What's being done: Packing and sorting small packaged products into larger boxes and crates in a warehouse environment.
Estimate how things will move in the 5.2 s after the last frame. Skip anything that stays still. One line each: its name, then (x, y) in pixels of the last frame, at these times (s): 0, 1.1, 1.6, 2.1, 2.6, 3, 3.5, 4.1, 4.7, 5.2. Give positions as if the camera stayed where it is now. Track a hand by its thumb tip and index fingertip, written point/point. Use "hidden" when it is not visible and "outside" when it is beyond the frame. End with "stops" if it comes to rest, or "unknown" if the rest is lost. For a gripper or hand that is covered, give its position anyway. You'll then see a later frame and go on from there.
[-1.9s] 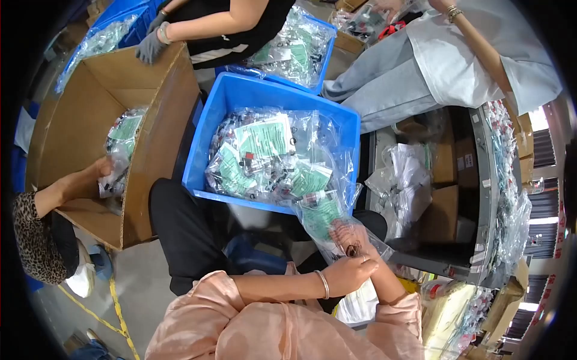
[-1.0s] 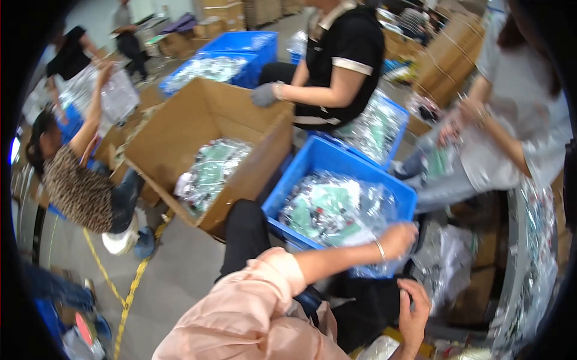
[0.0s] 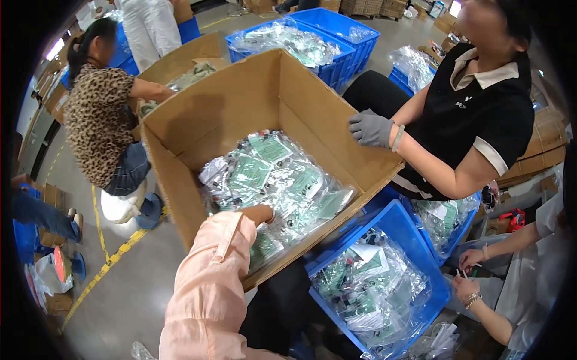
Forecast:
clear parts bag with green leaflet: hidden (294, 148) (379, 334) (400, 346) (396, 336) (397, 341) (388, 359) (385, 340) (388, 342) (384, 351)
left hand: (285, 228)/(283, 226) (310, 77)/(303, 78) (421, 312)/(424, 304) outside/(374, 356) outside/(347, 353) outside/(350, 358) (356, 359)/(354, 355) (381, 324)/(377, 326) (388, 320)/(384, 322) (390, 334)/(383, 326)
right hand: (379, 352)/(379, 345) outside (428, 352)/(405, 344) (390, 353)/(381, 354) outside outside outside unknown

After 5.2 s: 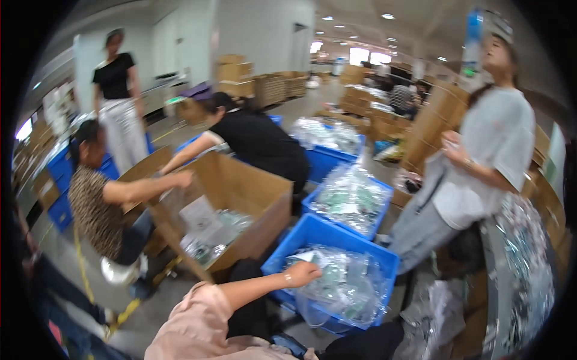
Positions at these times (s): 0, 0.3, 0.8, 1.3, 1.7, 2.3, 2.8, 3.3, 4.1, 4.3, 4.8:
clear parts bag with green leaflet: (332, 292) (329, 291) (329, 274) (331, 288) (327, 282) (333, 283) (333, 282) (336, 281) (333, 283) (332, 282) (338, 282)
bunch of small red-capped squeeze bottles: hidden hidden hidden (361, 309) (333, 295) (338, 297) (337, 294) (328, 294) (332, 300) (341, 297) (368, 314)
left hand: (320, 274)/(315, 275) (323, 271)/(321, 271) (315, 249)/(313, 252) (330, 270)/(329, 271) (329, 278)/(328, 279) (336, 277)/(335, 278) (335, 276)/(334, 276) (336, 278)/(335, 279) (333, 278)/(331, 279) (331, 272)/(328, 272) (367, 310)/(378, 301)

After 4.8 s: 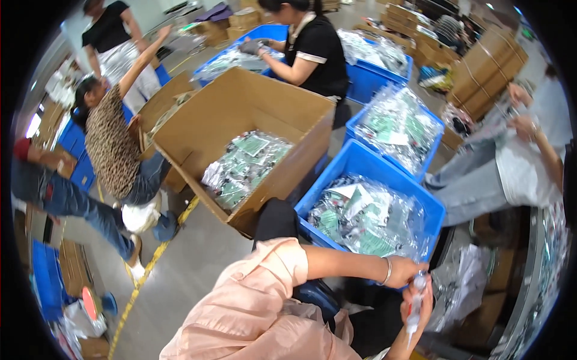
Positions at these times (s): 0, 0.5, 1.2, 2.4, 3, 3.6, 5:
bunch of small red-capped squeeze bottles: (416, 302) (331, 298) (333, 309) (334, 316) (356, 282) (394, 204) (405, 285)
clear parts bag with green leaflet: hidden hidden hidden (283, 227) (251, 125) (359, 184) (384, 223)
left hand: (409, 279)/(422, 269) (261, 171)/(259, 172) (280, 214)/(278, 203) (280, 205)/(279, 206) (228, 85)/(226, 89) (386, 155)/(378, 150) (391, 183)/(385, 181)
right hand: (429, 287)/(425, 273) (346, 282)/(341, 284) (357, 301)/(354, 304) (356, 323)/(354, 325) (342, 275)/(336, 276) (414, 161)/(392, 174) (410, 258)/(407, 262)

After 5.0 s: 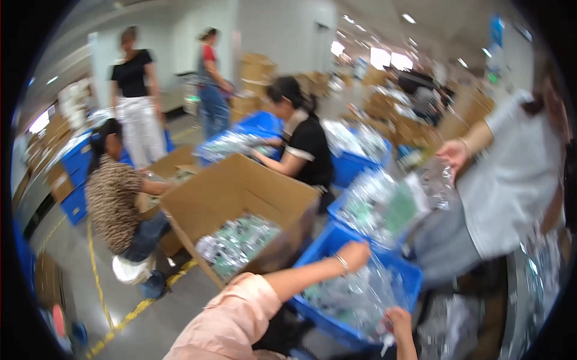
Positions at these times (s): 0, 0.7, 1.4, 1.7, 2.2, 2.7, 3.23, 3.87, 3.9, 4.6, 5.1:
bunch of small red-capped squeeze bottles: (388, 335) (377, 320) (366, 319) (375, 317) (429, 333) outside hidden hidden hidden hidden (374, 251)
clear parts bag with green leaflet: (365, 292) (369, 308) (362, 306) (360, 303) (368, 288) (377, 301) (382, 282) (382, 282) (382, 282) (382, 282) hidden
clear parts bag with green leaflet: hidden hidden hidden hidden hidden hidden hidden hidden hidden (267, 176) (329, 258)
left hand: (366, 253)/(362, 252) (375, 294)/(372, 294) (373, 288)/(369, 288) (377, 283)/(372, 284) (403, 245)/(397, 251) (385, 279)/(387, 275) (257, 253)/(253, 253) (229, 267)/(227, 266) (230, 263)/(228, 263) (285, 127)/(280, 127) (357, 214)/(361, 204)
right hand: (389, 312)/(387, 315) (373, 301)/(369, 305) (359, 302)/(362, 302) (371, 299)/(372, 295) (448, 312)/(445, 304) outside (311, 337)/(311, 340) (318, 338)/(317, 341) (318, 339)/(317, 342) (344, 327)/(342, 330) (388, 217)/(367, 227)

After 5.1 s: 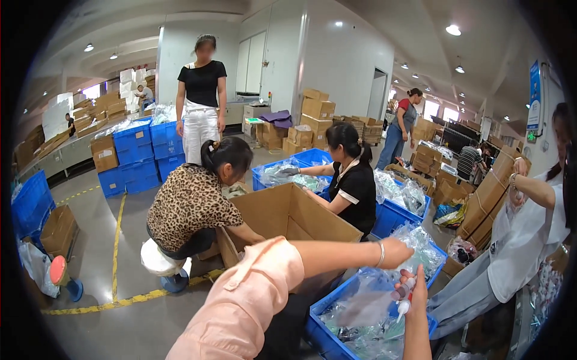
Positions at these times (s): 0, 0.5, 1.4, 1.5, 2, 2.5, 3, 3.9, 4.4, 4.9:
bunch of small red-capped squeeze bottles: (405, 293) (416, 312) (378, 344) (378, 348) outside (369, 353) outside outside hidden hidden
clear parts bag with green leaflet: (368, 292) (389, 320) (394, 324) (393, 326) (384, 332) (387, 335) (397, 330) (407, 323) hidden hidden
clear parts bag with green leaflet: hidden hidden hidden hidden hidden hidden hidden (362, 319) (397, 326) hidden
left hand: (399, 261)/(403, 254) (412, 293)/(413, 288) (373, 328)/(367, 332) (371, 326)/(366, 331) (373, 322)/(369, 322) (382, 334)/(379, 333) (387, 318)/(383, 317) (360, 312)/(351, 303) (406, 304)/(406, 303) outside
right hand: (422, 267)/(404, 273) (424, 291)/(421, 295) (381, 332)/(381, 335) (380, 338)/(379, 340) outside (373, 337)/(368, 338) (403, 336)/(396, 333) outside outside outside

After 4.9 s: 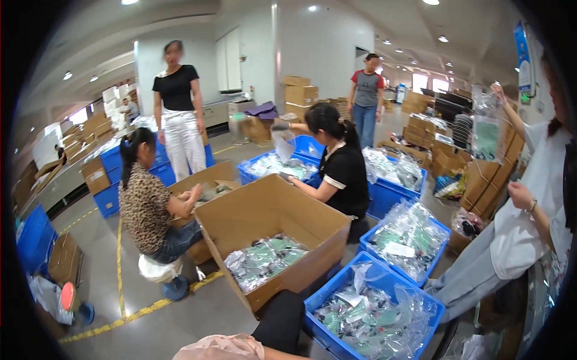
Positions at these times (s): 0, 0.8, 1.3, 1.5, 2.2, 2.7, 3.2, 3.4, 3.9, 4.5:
left hand: outside outside outside outside outside outside outside outside outside (314, 318)/(322, 313)

